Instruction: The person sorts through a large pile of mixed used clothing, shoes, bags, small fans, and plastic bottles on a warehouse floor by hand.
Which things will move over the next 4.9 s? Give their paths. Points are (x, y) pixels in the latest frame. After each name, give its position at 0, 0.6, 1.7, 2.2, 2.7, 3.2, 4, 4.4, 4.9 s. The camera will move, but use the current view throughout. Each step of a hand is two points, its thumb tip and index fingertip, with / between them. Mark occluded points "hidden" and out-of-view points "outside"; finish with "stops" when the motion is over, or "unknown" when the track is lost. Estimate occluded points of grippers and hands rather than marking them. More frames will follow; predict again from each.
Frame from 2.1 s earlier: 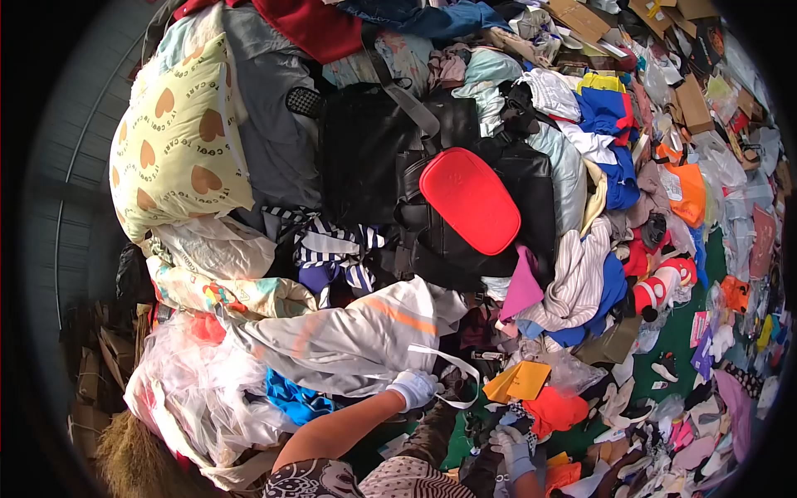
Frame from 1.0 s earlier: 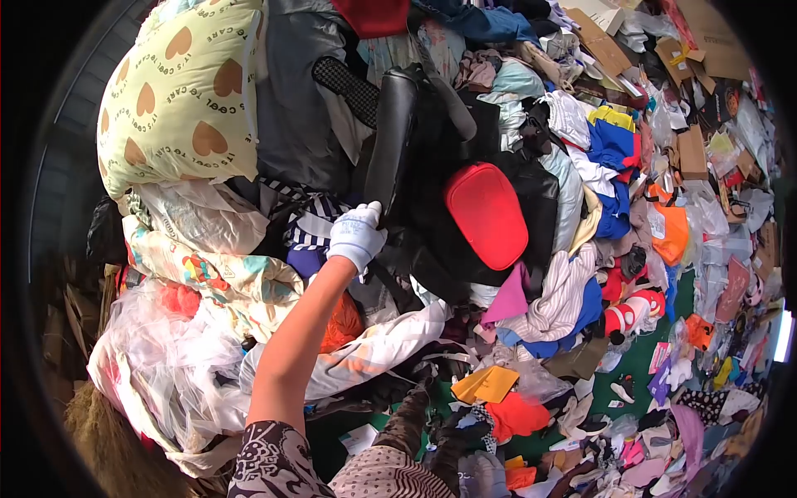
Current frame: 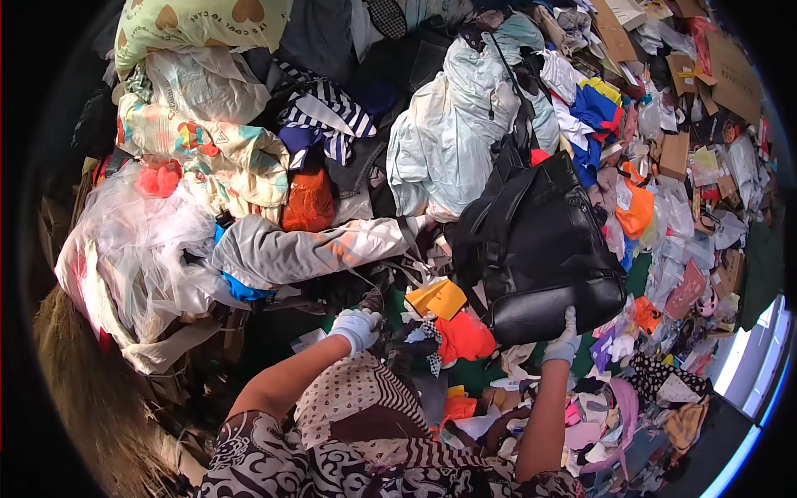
black leather backpack: (545, 255) (568, 324) (648, 310) (607, 261) stops
black leather messenger bag: (484, 134) (484, 134) (484, 134) (513, 258) (563, 277) (539, 279) stops
magenta cloth: (464, 228) (464, 228) (464, 228) (464, 228) (464, 228) (489, 251) (547, 343) (533, 322) (533, 322)
pink shoe with white sole: hidden hidden hidden hidden (493, 240) (493, 240) (493, 240) (479, 235) (510, 374)
left hand: (377, 335)/(375, 321) (364, 336)/(363, 331) (400, 358)/(389, 343) (391, 357)/(375, 335) (386, 348)/(372, 327) (382, 342)/(368, 322) (387, 343)/(375, 321) (382, 347)/(367, 326) (381, 347)/(370, 325)
right hand: (571, 306)/(575, 307) (592, 356)/(588, 359) (635, 336)/(640, 337) (536, 236)/(536, 248) (620, 293)/(618, 292) (474, 257)/(473, 248) (558, 328)/(568, 335) (447, 247)/(446, 249) (503, 416)/(506, 413)

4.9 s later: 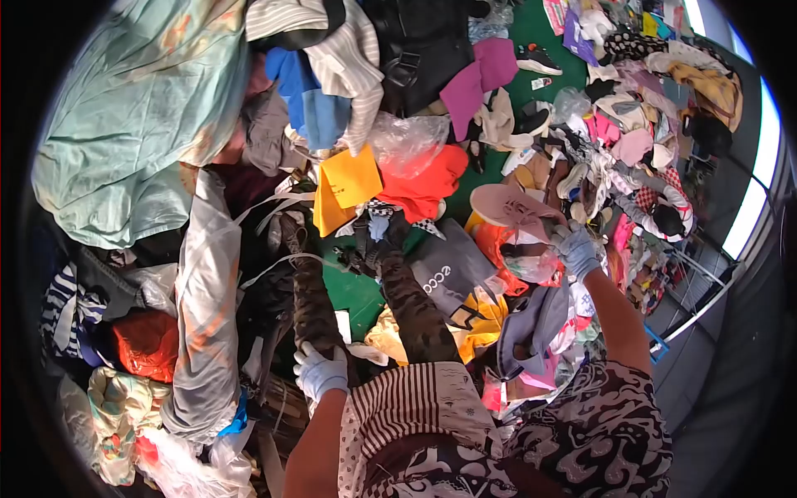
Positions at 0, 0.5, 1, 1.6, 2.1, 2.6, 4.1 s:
pink shoe with white sole: (517, 212) (468, 215) hidden hidden hidden hidden hidden
beige sneaker: hidden hidden (298, 144) (289, 149) (384, 195) hidden hidden
right hand: (554, 245)/(554, 238) (494, 256)/(499, 247) (387, 174)/(385, 173) (286, 168)/(286, 162) (434, 195)/(428, 195) (481, 207)/(477, 207) (426, 159)/(445, 151)

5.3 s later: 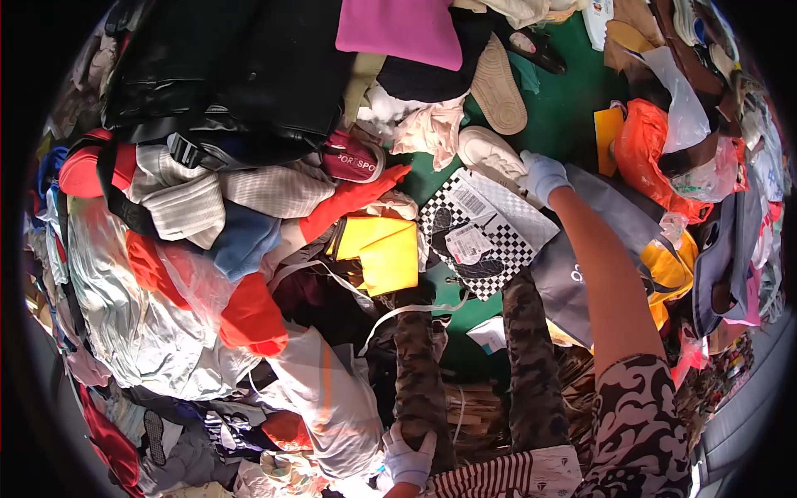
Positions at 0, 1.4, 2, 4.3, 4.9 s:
off-white sneaker: hidden hidden (368, 158) hidden (737, 143)
pale pink sandal: (396, 205) (396, 205) (396, 205) (396, 205) (382, 216)
right hand: (521, 179)/(527, 158) (594, 151)/(591, 152) (346, 189)/(362, 165) unknown

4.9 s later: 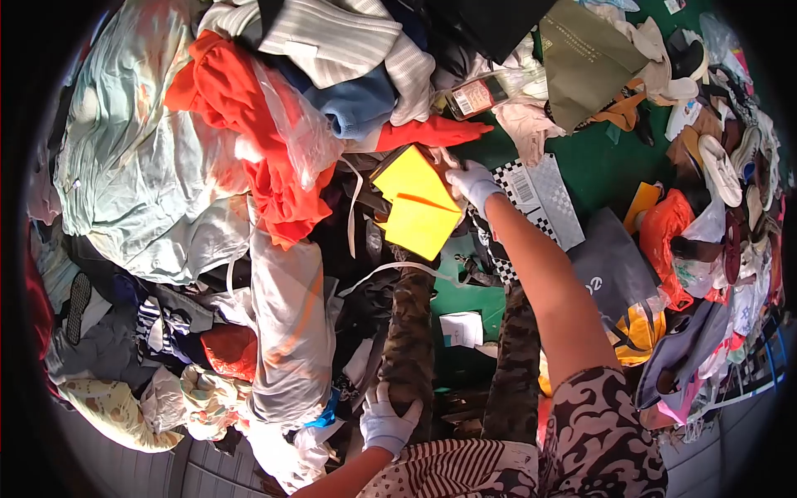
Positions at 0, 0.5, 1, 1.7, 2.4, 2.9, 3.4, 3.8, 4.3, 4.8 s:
pale pink sandal: (446, 168) (672, 190) (761, 221) stops
checkered plastic mailer bag: (533, 209) (533, 209) (485, 271) (158, 36) (158, 36) (158, 36) hidden hidden hidden hidden
left hand: (417, 406)/(384, 384) (421, 406)/(387, 387) (421, 407)/(388, 386) (310, 361)/(305, 344) unknown
right hand: (452, 180)/(464, 177) (653, 230)/(661, 230) (484, 273)/(492, 260) (585, 459)/(583, 454) (719, 409)/(719, 397) (716, 397)/(713, 398) (755, 356)/(749, 351) (753, 243)/(750, 238) (754, 158)/(755, 153) unknown

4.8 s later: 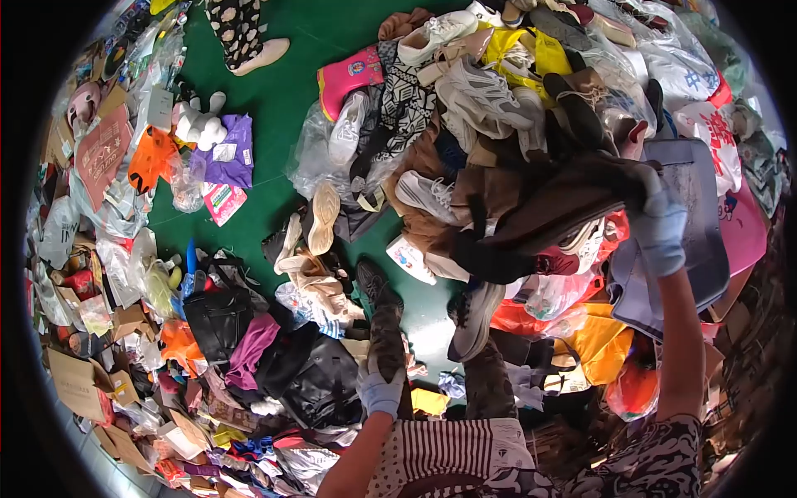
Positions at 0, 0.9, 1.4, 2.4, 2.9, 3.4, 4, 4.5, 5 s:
dark brown garment with black trim: (560, 212) (343, 327) (342, 322) (282, 375) outside hidden hidden hidden hidden
left hand: (404, 372)/(376, 356) (337, 393)/(323, 377) (327, 372)/(313, 360) (282, 387)/(267, 383) outside unknown
right hand: (622, 192)/(630, 174) (361, 277)/(354, 242) (410, 150)/(422, 140) unknown

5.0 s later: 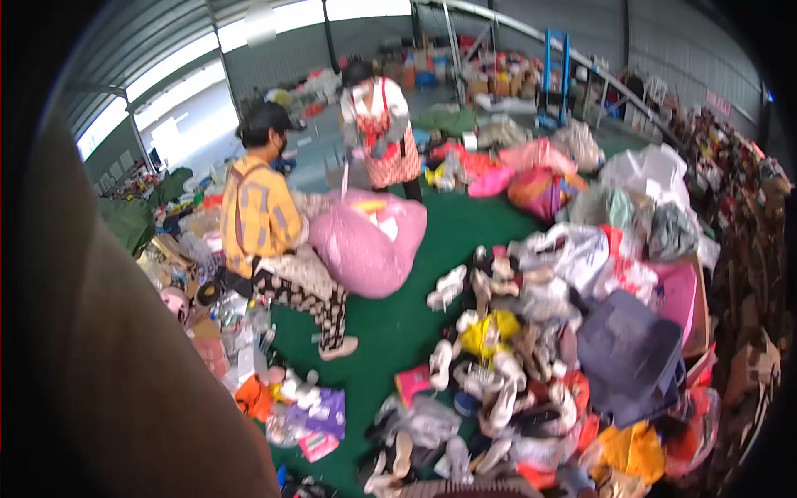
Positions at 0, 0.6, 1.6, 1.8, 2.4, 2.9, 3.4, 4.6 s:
left hand: (199, 424)/(68, 174) (369, 489)/(361, 481) (416, 472)/(411, 473) (404, 460)/(401, 456) outside (268, 409)/(270, 410) (266, 407)/(268, 408) (321, 298)/(321, 300)
right hand: (550, 468)/(549, 463) outside (618, 460)/(620, 459) (631, 450)/(630, 450) (532, 412)/(530, 410) outside outside (435, 344)/(438, 343)

